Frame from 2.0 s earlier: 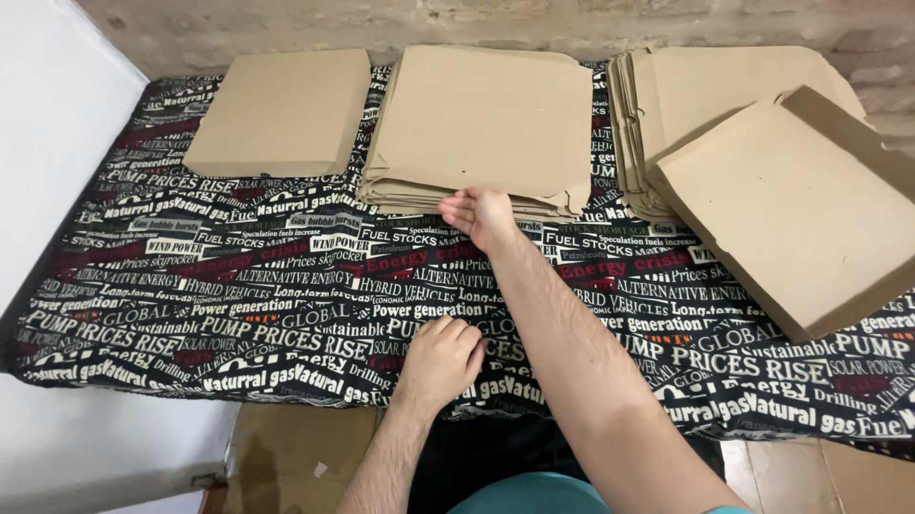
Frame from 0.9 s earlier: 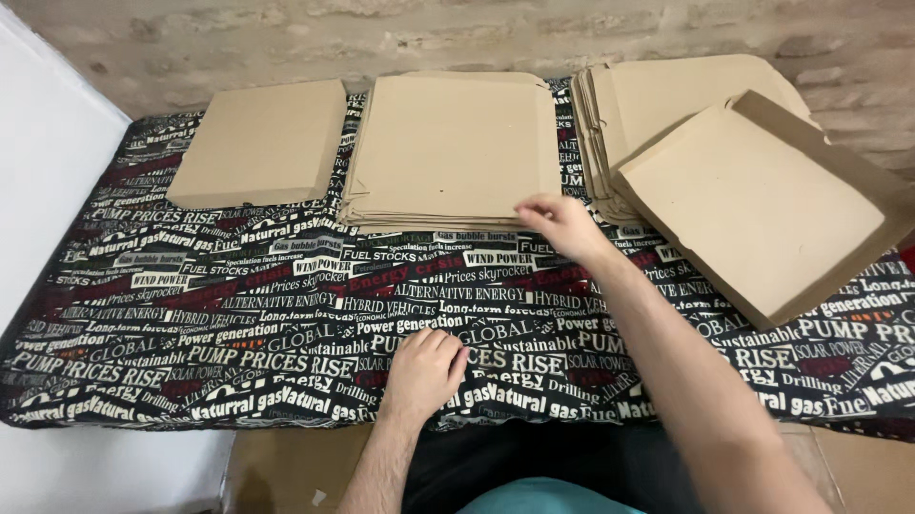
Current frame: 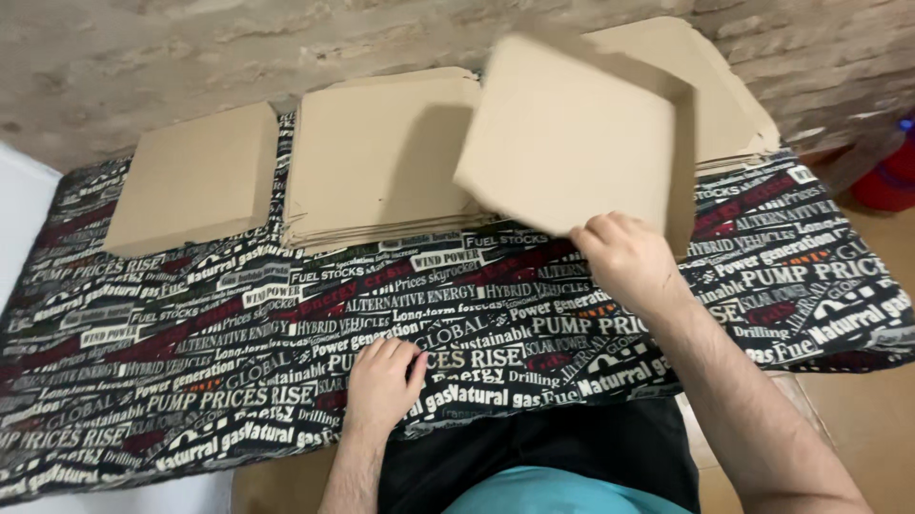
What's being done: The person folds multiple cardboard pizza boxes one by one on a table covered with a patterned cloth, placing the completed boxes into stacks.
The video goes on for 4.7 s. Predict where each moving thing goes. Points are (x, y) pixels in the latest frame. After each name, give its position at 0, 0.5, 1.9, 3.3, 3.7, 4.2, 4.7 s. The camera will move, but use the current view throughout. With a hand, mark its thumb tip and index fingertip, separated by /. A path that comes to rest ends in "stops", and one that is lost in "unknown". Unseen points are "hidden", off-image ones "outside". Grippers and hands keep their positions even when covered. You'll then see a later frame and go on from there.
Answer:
open cardboard pizza box lid: (579, 140) (506, 207) (454, 194) (526, 176) (511, 186) stops
left hand: (424, 354)/(416, 361) (442, 296)/(437, 284) (357, 277)/(351, 275) (428, 282)/(413, 255) (438, 282)/(434, 275) (438, 282)/(439, 280) (429, 279)/(432, 279)
right hand: (600, 247)/(577, 234) (491, 317)/(497, 299) (645, 178)/(644, 170) (490, 256)/(471, 232) (478, 276)/(459, 265) (474, 282)/(458, 263) (476, 282)/(462, 253)

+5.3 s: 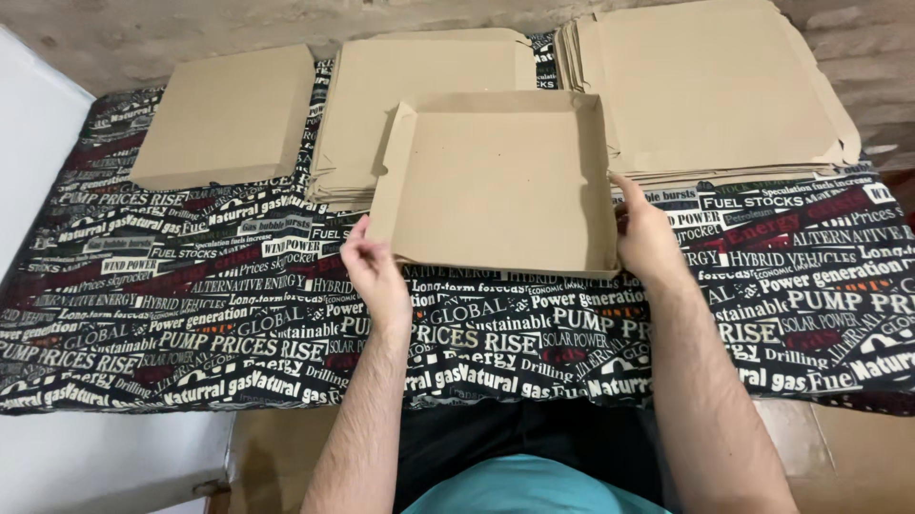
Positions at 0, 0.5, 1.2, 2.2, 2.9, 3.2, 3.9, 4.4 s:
open cardboard pizza box lid: (499, 184) (502, 202) (561, 175) (519, 176) (543, 182) (541, 180) (540, 175) (510, 177)
left hand: (373, 239)/(369, 241) (348, 240)/(318, 232) (466, 264)/(463, 254) (355, 242)/(358, 240) (483, 291)/(469, 274) (482, 281)/(478, 278) (448, 270)/(454, 269) (362, 256)/(361, 258)
right hand: (601, 237)/(605, 181) (566, 241)/(557, 243) (515, 253)/(491, 250) (608, 205)/(671, 172) (502, 265)/(486, 256) (507, 260)/(489, 257) (532, 239)/(526, 228) (620, 194)/(655, 200)

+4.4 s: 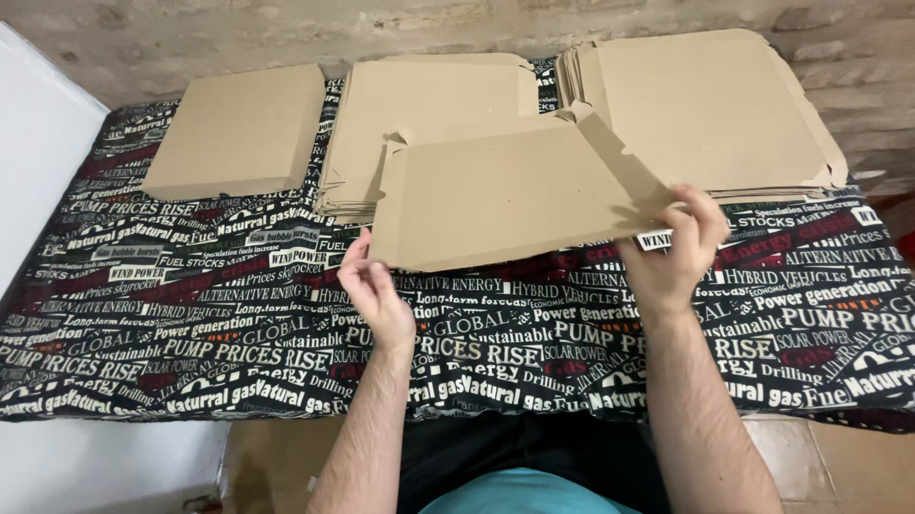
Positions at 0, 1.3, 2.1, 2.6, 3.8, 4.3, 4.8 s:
open cardboard pizza box lid: (515, 193) (733, 107) (723, 120) (743, 105) (772, 70) (728, 122) (711, 105)
left hand: (370, 266)/(369, 269) (415, 279)/(409, 256) (416, 274)/(419, 267) (418, 277)/(423, 268) (424, 279)/(430, 269) stops
right hand: (621, 211)/(654, 217) (761, 169)/(767, 187) (738, 192)/(739, 193) (768, 145)/(786, 166) (741, 161)/(771, 157) (753, 178)/(756, 187) (723, 156)/(744, 161)

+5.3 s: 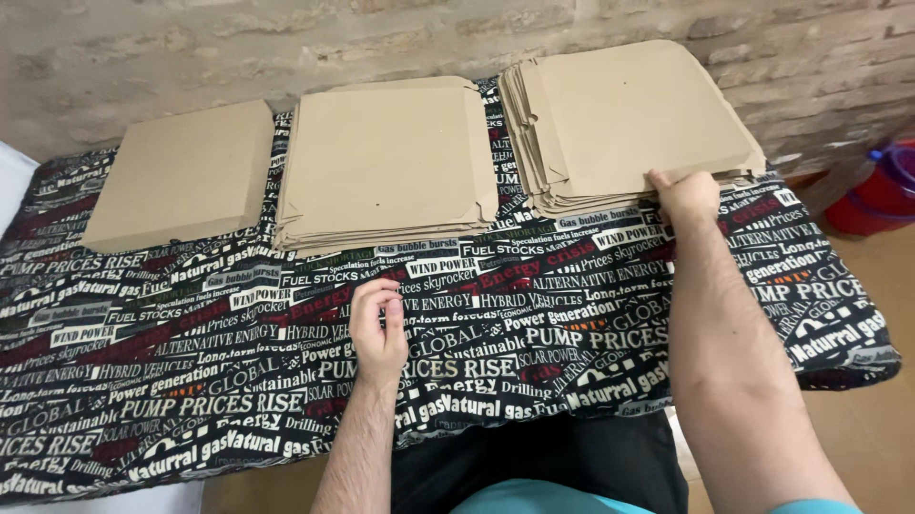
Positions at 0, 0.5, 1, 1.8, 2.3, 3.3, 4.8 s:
open cardboard pizza box lid: (636, 117) (544, 94) stops
folded cardboard pizza box lid: (182, 174) (182, 174) (182, 174) (182, 174) (174, 175) (155, 152) (448, 248)
left hand: (392, 297)/(400, 299) (395, 297)/(405, 304) (402, 293)/(409, 303) (271, 227)/(268, 230) (225, 216)/(181, 242) (202, 206)/(153, 234) (328, 310)/(303, 280)
right hand: (647, 172)/(672, 199) (615, 168)/(636, 150) (533, 232)/(550, 190) (497, 290)/(491, 251) (509, 293)/(502, 252) (503, 296)/(498, 252) (551, 208)/(555, 195)

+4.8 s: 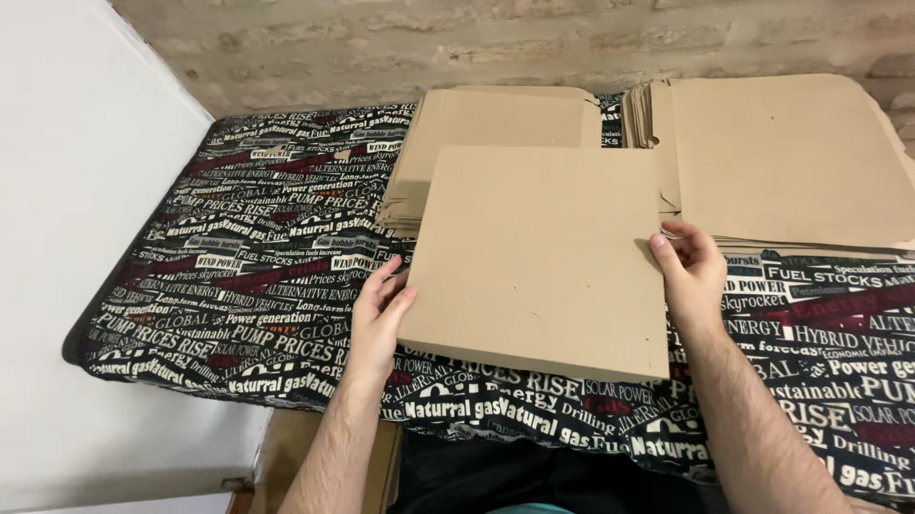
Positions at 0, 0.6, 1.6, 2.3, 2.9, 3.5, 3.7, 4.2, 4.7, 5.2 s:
folded cardboard pizza box lid: (540, 257) (680, 178) (805, 174) stops
cardboard pizza box base: hidden (531, 318) (531, 262) (554, 230) (554, 225) (510, 233) (499, 246) (553, 230) stops
left hand: (415, 290)/(399, 258) (461, 298)/(457, 251) (532, 376)/(534, 379) (500, 327)/(494, 327) (501, 327)/(500, 323) (356, 306)/(362, 304) (348, 301)/(356, 297) (478, 323)/(470, 312) (494, 329)/(493, 325) (493, 328)/(491, 324)
right hand: (656, 239)/(664, 225) (807, 235)/(838, 214) (614, 302)/(621, 312) (533, 319)/(520, 315) (529, 312)/(516, 310) (639, 251)/(662, 220) (616, 263)/(608, 250) (543, 306)/(509, 303) (532, 310)/(504, 311) (537, 306)/(513, 304)

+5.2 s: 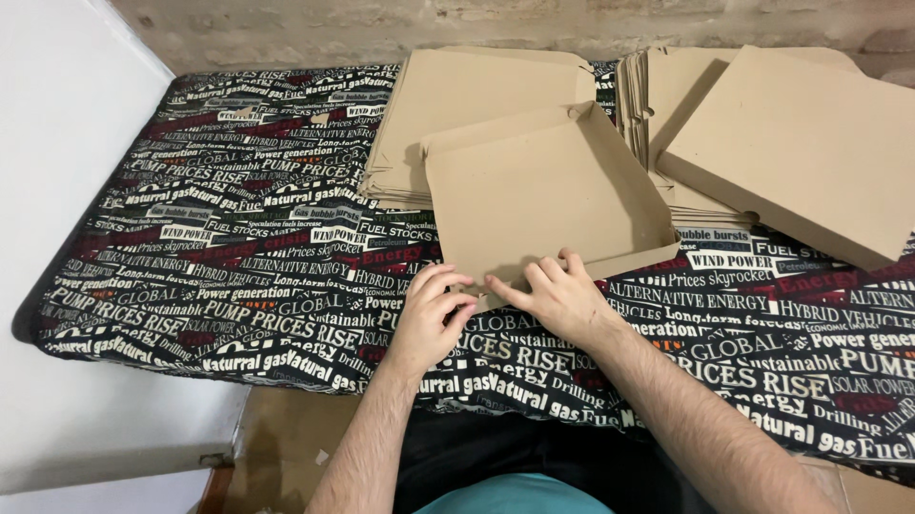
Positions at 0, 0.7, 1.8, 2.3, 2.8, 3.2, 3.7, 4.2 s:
cardboard pizza box base: (543, 203) (491, 205) (525, 204) (527, 201) (528, 197) (500, 205) (490, 217) (492, 212)
left hand: (478, 305)/(475, 301) (328, 279)/(335, 277) (487, 317)/(480, 312) (482, 312)/(480, 309) (477, 310)/(472, 307) (345, 289)/(349, 285) (376, 291)/(329, 256) (511, 343)/(495, 335)
right hand: (523, 283)/(499, 281) (616, 240)/(607, 213) (517, 292)/(495, 283) (519, 293)/(491, 292) (529, 281)/(510, 277) (605, 227)/(667, 186) (535, 294)/(525, 286) (503, 310)/(500, 301)

